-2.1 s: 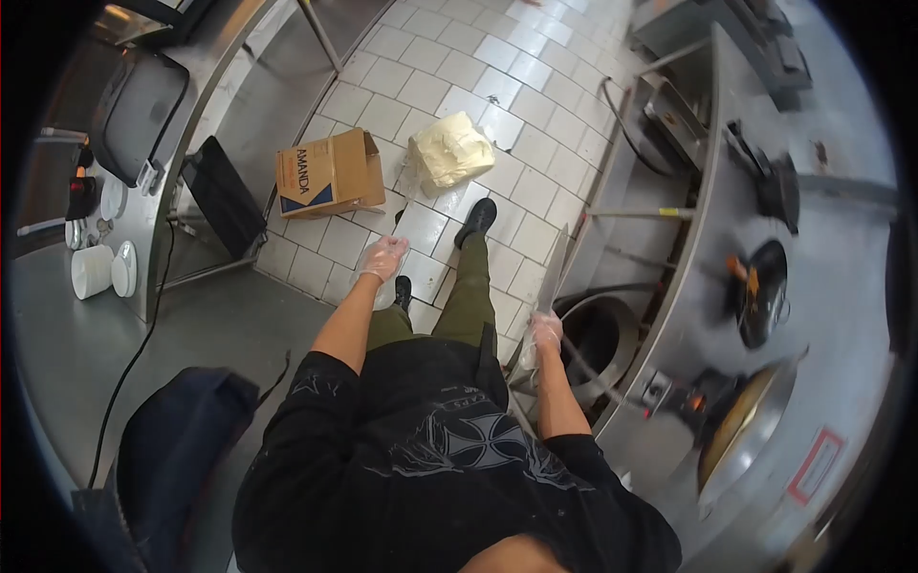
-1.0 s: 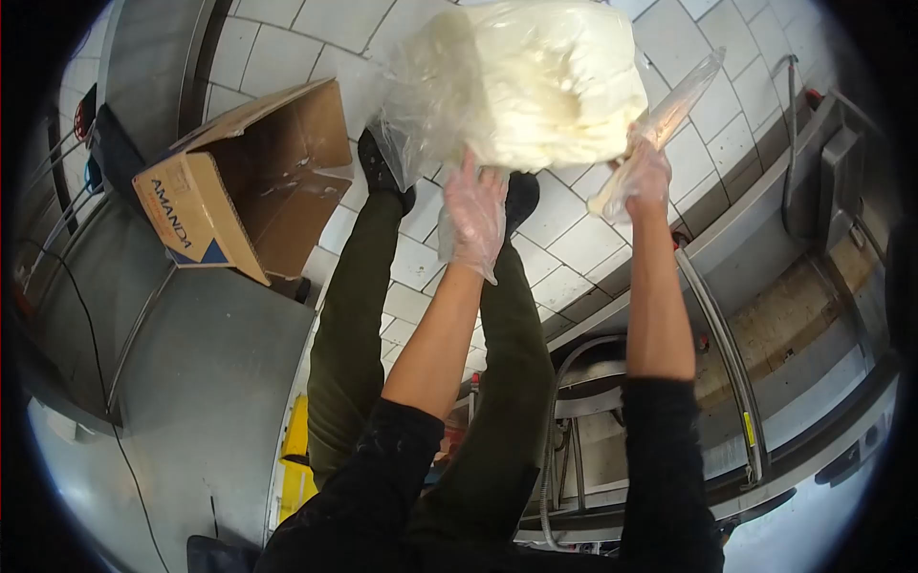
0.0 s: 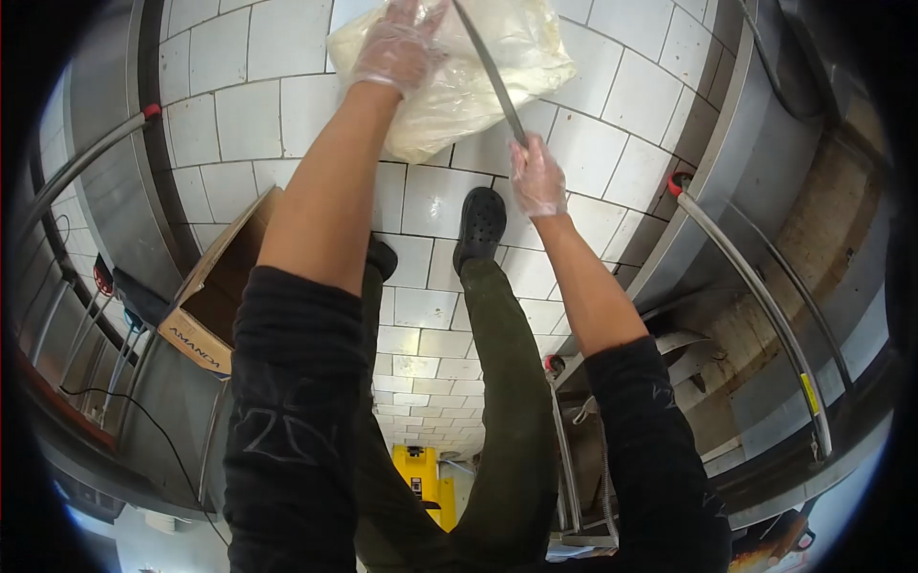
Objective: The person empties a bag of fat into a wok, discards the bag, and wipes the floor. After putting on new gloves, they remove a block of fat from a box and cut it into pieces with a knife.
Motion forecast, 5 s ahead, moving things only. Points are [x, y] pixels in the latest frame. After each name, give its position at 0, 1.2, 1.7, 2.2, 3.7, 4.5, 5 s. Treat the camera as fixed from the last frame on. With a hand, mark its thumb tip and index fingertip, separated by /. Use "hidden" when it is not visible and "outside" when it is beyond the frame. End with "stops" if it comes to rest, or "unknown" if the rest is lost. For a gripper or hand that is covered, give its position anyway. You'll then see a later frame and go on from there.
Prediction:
large knife with white handle: [499, 89] [522, 151] [522, 139] [607, 27] outside [453, 19] [460, 28]
large block of fat in plastic wrap: [456, 69] [457, 64] [457, 64] [458, 56] [431, 41] [445, 49] [449, 47]
left hand: [445, 47]/[445, 1] [459, 53]/outside [447, 21]/outside [466, 41]/outside [418, 21]/outside [426, 23]/outside [431, 26]/outside
right hand: [517, 147]/[525, 137] [547, 204]/[552, 201] [538, 210]/[546, 200] [605, 59]/[610, 64] [448, 17]/outside [497, 81]/[482, 35] [501, 104]/[484, 50]

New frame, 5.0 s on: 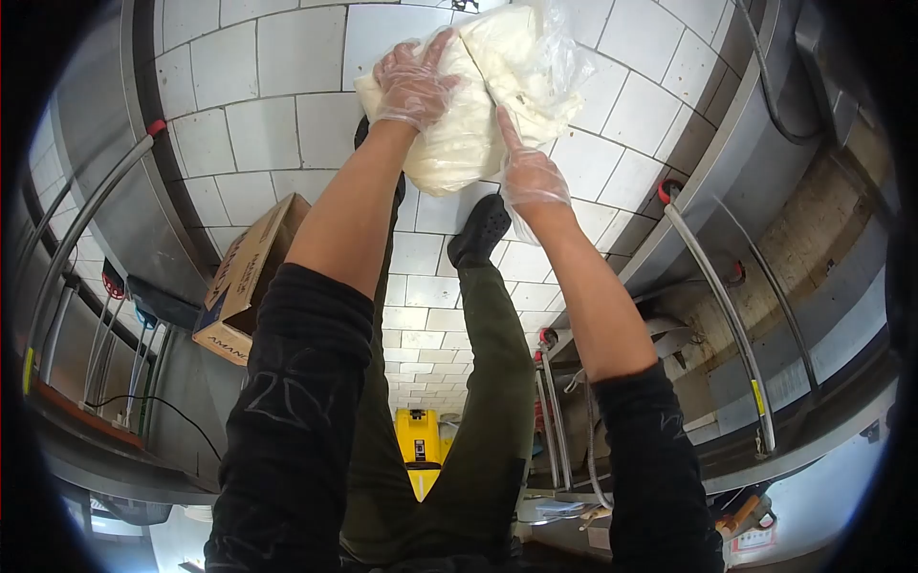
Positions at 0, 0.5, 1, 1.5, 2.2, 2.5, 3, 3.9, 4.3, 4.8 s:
large knife with white handle: [488, 89] [495, 105] [497, 97] [489, 93] [511, 137] [515, 148] [521, 172] [588, 142] [573, 89] [559, 1]
large block of fat in plastic wrap: [473, 95] [476, 100] [476, 100] [476, 100] [476, 100] [476, 100] [476, 100] [469, 107] [447, 74] outside
left hand: [458, 77]/[448, 32] [483, 87]/[464, 45] [490, 111]/[467, 87] [480, 102]/[460, 101] [467, 105]/[463, 104] [456, 106]/[464, 96] [452, 109]/[463, 94] [413, 167]/[423, 156] [381, 135]/[389, 136] [340, 6]/[277, 20]
right hand: [522, 168]/[509, 113] [528, 181]/[519, 127] [529, 172]/[514, 116] [520, 159]/[506, 110] [536, 206]/[525, 152] [543, 218]/[533, 162] [548, 243]/[538, 191] [549, 181]/[544, 179] [535, 114]/[531, 117] [526, 38]/[521, 44]

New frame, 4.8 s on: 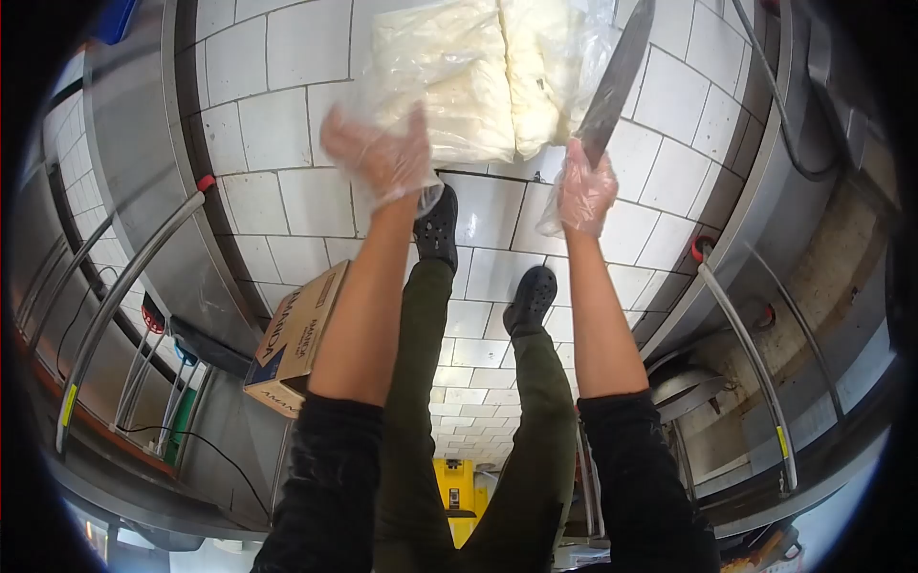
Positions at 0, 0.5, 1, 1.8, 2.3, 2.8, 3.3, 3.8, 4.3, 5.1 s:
large knife with white handle: [608, 97] [569, 78] [532, 63] [575, 220] [531, 313] [512, 324] [501, 294] [485, 292] [471, 297] [474, 232]
large block of fat in plastic wrap: [480, 77] [482, 88] [504, 164] [487, 276] [512, 245] [499, 232] [536, 248] stops
left hand: [405, 101]/[341, 109] [469, 41]/[444, 12] [473, 117]/[473, 103] [436, 299]/[403, 289] [535, 212]/[531, 175] [498, 294]/[491, 256] [484, 281]/[493, 238] unknown
right hand: [580, 140]/[574, 142] [541, 16]/[544, 16] [564, 119]/[584, 107] [577, 263]/[581, 256] [511, 317]/[512, 308] [526, 367]/[540, 336] [500, 348]/[518, 301] [469, 327]/[488, 298] [462, 306]/[473, 304] [461, 250]/[465, 239]

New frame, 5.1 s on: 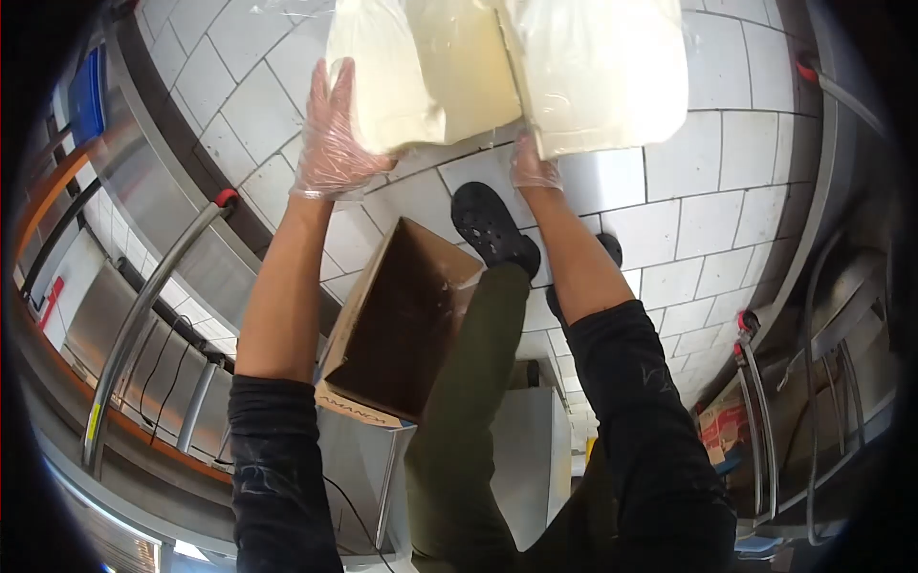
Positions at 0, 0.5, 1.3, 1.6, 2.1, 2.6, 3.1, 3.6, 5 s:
large knife with white handle: [525, 115] [536, 150] [679, 204] [662, 207] [679, 185] [650, 168] stops
smaller chunk of fat with plastic wrap: [419, 72] [403, 76] [502, 183] [520, 190] [505, 218] [508, 180] [531, 197] [500, 197] [553, 204]
left hand: [407, 145]/[350, 58] [385, 2]/outside [518, 259]/[477, 235] [517, 265]/[484, 243] [397, 183]/[381, 176] [453, 87]/[481, 96] [458, 134]/[493, 144] [376, 157]/[422, 142] [515, 118]/[526, 126]
right hand: [518, 143]/[520, 131] [535, 196]/[550, 192] [669, 251]/[680, 237] [652, 256]/[669, 242] [671, 242]/[684, 231] [570, 249]/[538, 233] [574, 237]/[554, 216] [567, 272]/[543, 250] unknown

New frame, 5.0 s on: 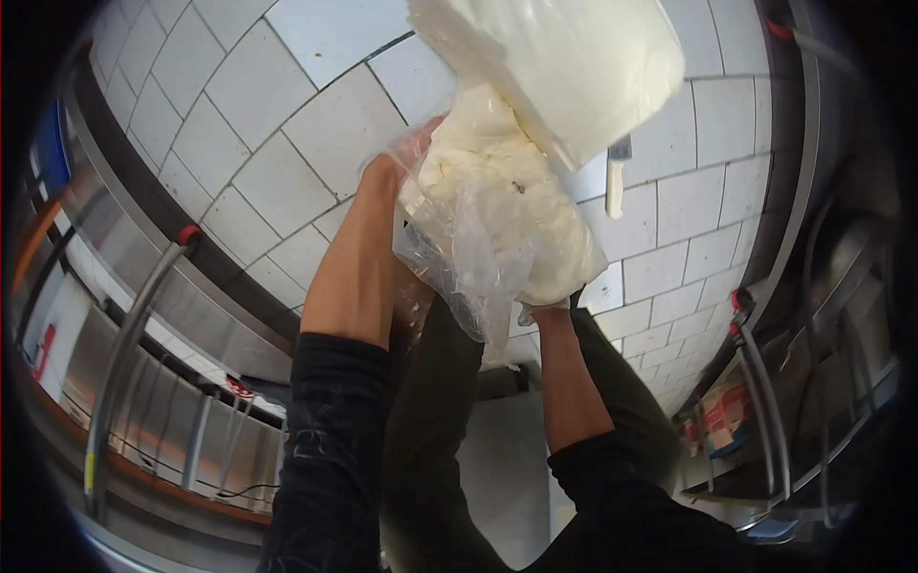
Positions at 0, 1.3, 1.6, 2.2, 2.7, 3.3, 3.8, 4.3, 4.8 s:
large knife with white handle: [618, 158] [618, 158] [618, 158] [618, 158] [618, 158] [618, 158] [618, 158] [630, 163] [497, 319]
smaller chunk of fat with plastic wrap: [499, 209] [678, 438] [669, 453] [651, 480] [528, 375] [536, 334] [528, 334] [489, 346] [479, 344]
left hand: [454, 116]/[471, 123] [580, 338]/[584, 328] [565, 378]/[572, 362] [524, 421]/[547, 392] [447, 315]/[455, 309] [477, 322]/[472, 322] [439, 284]/[448, 277] [423, 269]/[452, 252] [419, 271]/[444, 255]

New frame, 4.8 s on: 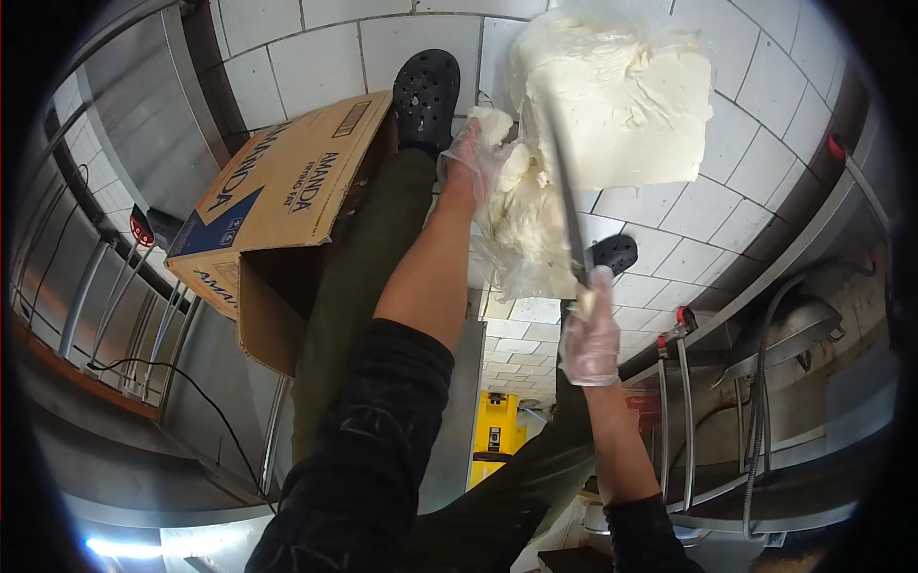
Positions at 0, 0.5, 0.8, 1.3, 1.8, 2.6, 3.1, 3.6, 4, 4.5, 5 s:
large knife with white handle: [567, 201] [531, 187] [541, 179] [580, 217] [679, 307] [665, 205] [598, 133] stops
smaller chunk of fat with plastic wrap: [525, 222] [528, 231] [531, 230] [527, 234] [531, 233] [547, 244] [547, 244] [547, 244] [547, 244] [547, 244] [529, 237]
left hand: [471, 119]/[498, 122] [452, 134]/[468, 140] [461, 143]/[479, 154] [521, 145]/[516, 148] [536, 158]/[525, 152] [470, 207]/[473, 198] [583, 306]/[575, 276] [562, 371]/[568, 326] [549, 311]/[544, 291] [473, 267]/[459, 242] [486, 175]/[490, 182]
right hand: [583, 302]/[605, 271] [578, 255]/[557, 206] [600, 257]/[571, 200] [619, 287]/[602, 236] [675, 352]/[675, 329] [644, 267]/[660, 267] [647, 262]/[669, 255] [605, 279]/[603, 279] [597, 292]/[590, 288] [599, 287]/[583, 279] [574, 255]/[565, 247]

